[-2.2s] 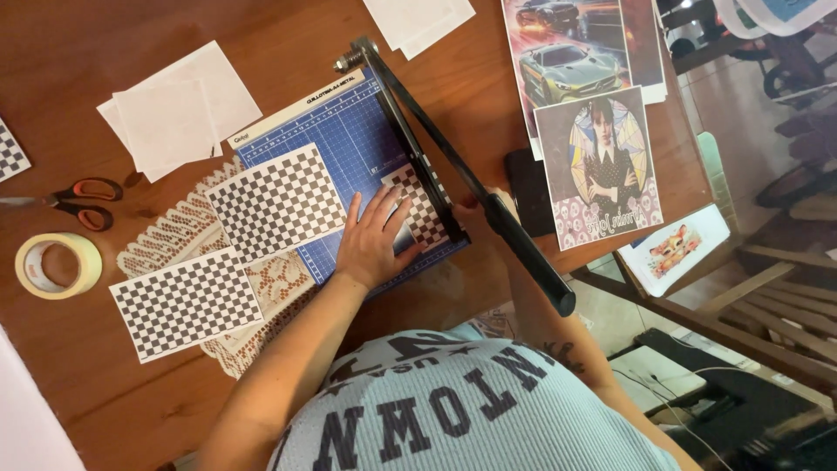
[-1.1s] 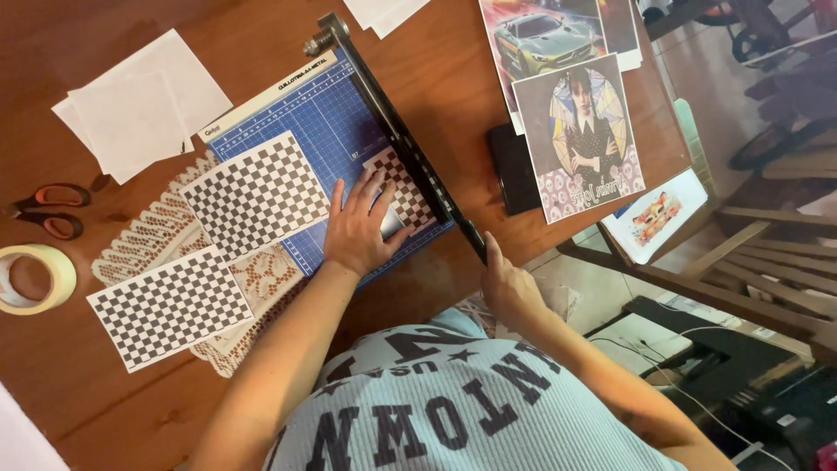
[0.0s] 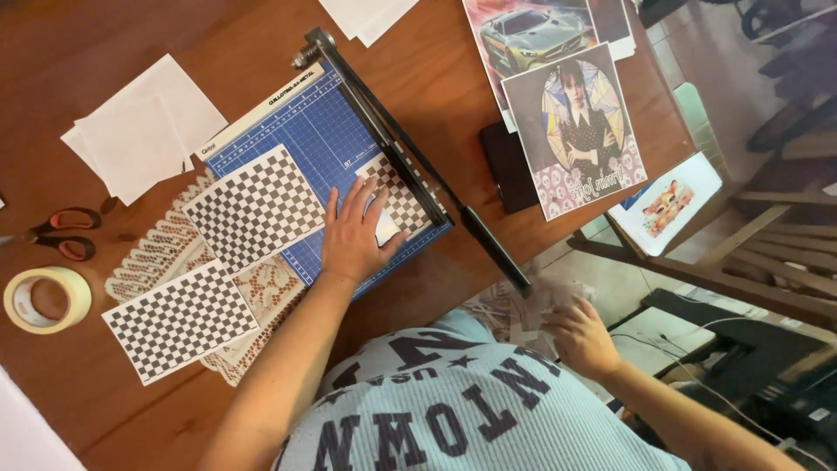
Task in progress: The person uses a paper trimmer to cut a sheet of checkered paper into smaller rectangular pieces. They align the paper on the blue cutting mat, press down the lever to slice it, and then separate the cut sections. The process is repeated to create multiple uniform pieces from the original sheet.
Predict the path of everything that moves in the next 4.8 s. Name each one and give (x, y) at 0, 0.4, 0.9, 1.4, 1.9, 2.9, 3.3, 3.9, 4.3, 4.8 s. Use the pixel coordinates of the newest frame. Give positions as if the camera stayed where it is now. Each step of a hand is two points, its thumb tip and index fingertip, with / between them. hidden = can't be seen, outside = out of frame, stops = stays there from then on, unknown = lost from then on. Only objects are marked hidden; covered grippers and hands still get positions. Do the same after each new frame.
black paper trimmer lever: (429, 170) (429, 168) (438, 166) (424, 174) (427, 151) stops
small checkered paper piece: (395, 198) (397, 193) (396, 194) (395, 196) (395, 194) (439, 168) (379, 273) (120, 406) (138, 396) (93, 412)
left hand: (411, 233)/(387, 188) (394, 224)/(379, 193) (270, 292)/(258, 283) (421, 263)/(412, 216) (420, 261)/(412, 215) (413, 247)/(397, 209) (351, 286)/(309, 244) (91, 438)/(89, 438) (93, 428)/(91, 430) (58, 453)/(17, 462)
right hand: (554, 337)/(540, 327) (473, 267)/(470, 243) (455, 285)/(450, 268) (465, 236)/(504, 199) (431, 212)/(467, 155) (461, 177)/(459, 181) (411, 264)/(406, 254) (220, 309)/(202, 286) (210, 309)/(185, 272) (251, 283)/(256, 283)

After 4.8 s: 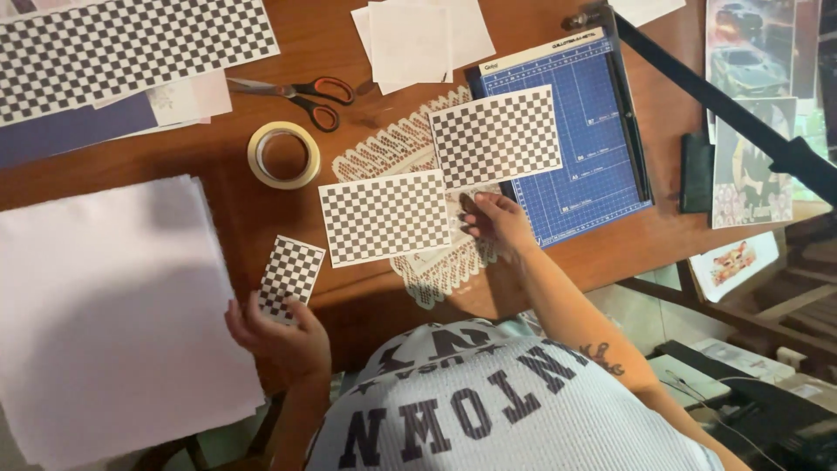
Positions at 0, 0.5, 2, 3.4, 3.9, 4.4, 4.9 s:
checkered paper sheet: (496, 137) (511, 161) (509, 176) (501, 186) (502, 185) (503, 184) (531, 212)
checkered paper sheet: (386, 217) (384, 214) (417, 246) (390, 246) (391, 246) (390, 243) (390, 232)
left hand: (281, 302)/(252, 297) (413, 271)/(409, 241) (430, 282)/(424, 256) (410, 268)/(416, 253) (410, 268)/(418, 252) (412, 267)/(421, 252) (459, 254)/(470, 230)
right hand: (477, 199)/(476, 202) (499, 197)/(496, 207) (501, 217)/(498, 229) (490, 229)/(488, 243) (489, 228)/(486, 244) (489, 227)/(483, 244) (571, 220)/(575, 228)

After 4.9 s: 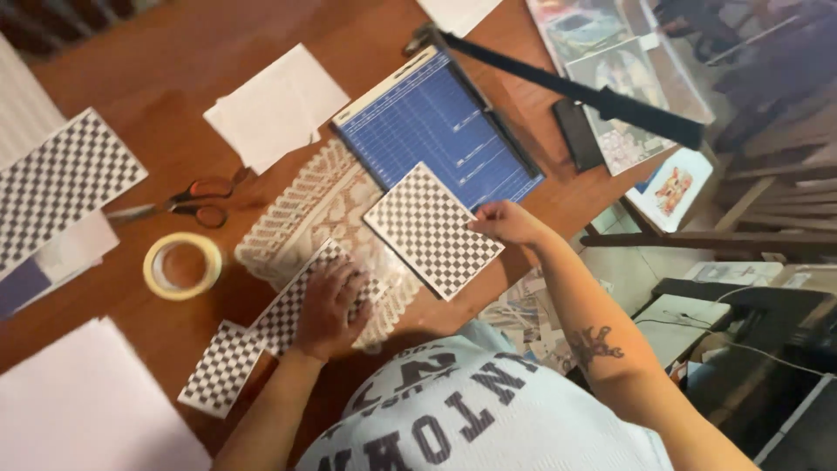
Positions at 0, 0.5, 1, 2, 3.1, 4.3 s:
checkered paper sheet: (433, 230) (458, 244) (488, 194) (485, 199) (468, 164) (467, 164)
checkered paper sheet: (314, 298) (313, 318) stops
left hand: (371, 299)/(369, 274) (472, 273)/(468, 242) (518, 212)/(493, 188) (527, 230)/(512, 183) (506, 192)/(489, 149) (505, 187)/(489, 144)
right hand: (470, 225)/(477, 230) (518, 207)/(522, 208) (546, 202)/(548, 217) (532, 184)/(532, 193) (517, 135)/(521, 143) (518, 134)/(524, 144)

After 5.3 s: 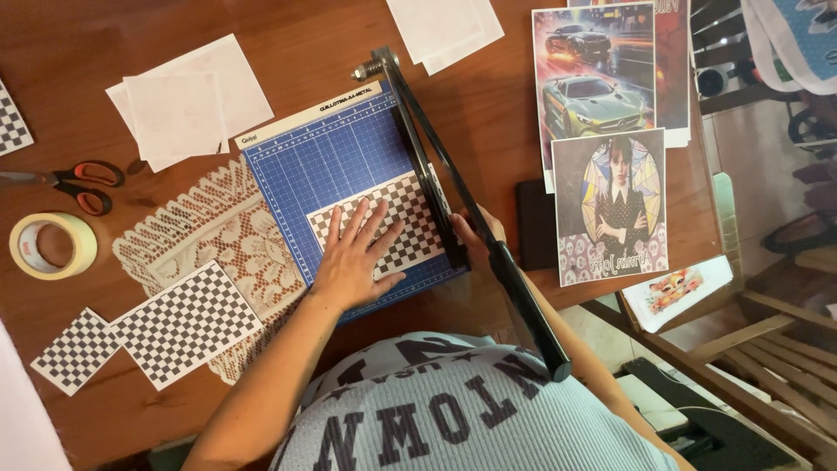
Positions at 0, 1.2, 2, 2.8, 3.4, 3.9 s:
black paper trimmer lever: (473, 211) (473, 211) (473, 211) (456, 205) (453, 208) (461, 203)
right hand: (452, 214)/(458, 223) (451, 213)/(458, 224) (449, 215)/(456, 223) (507, 341)/(507, 277) (500, 343)/(498, 299) (481, 285)/(489, 263)

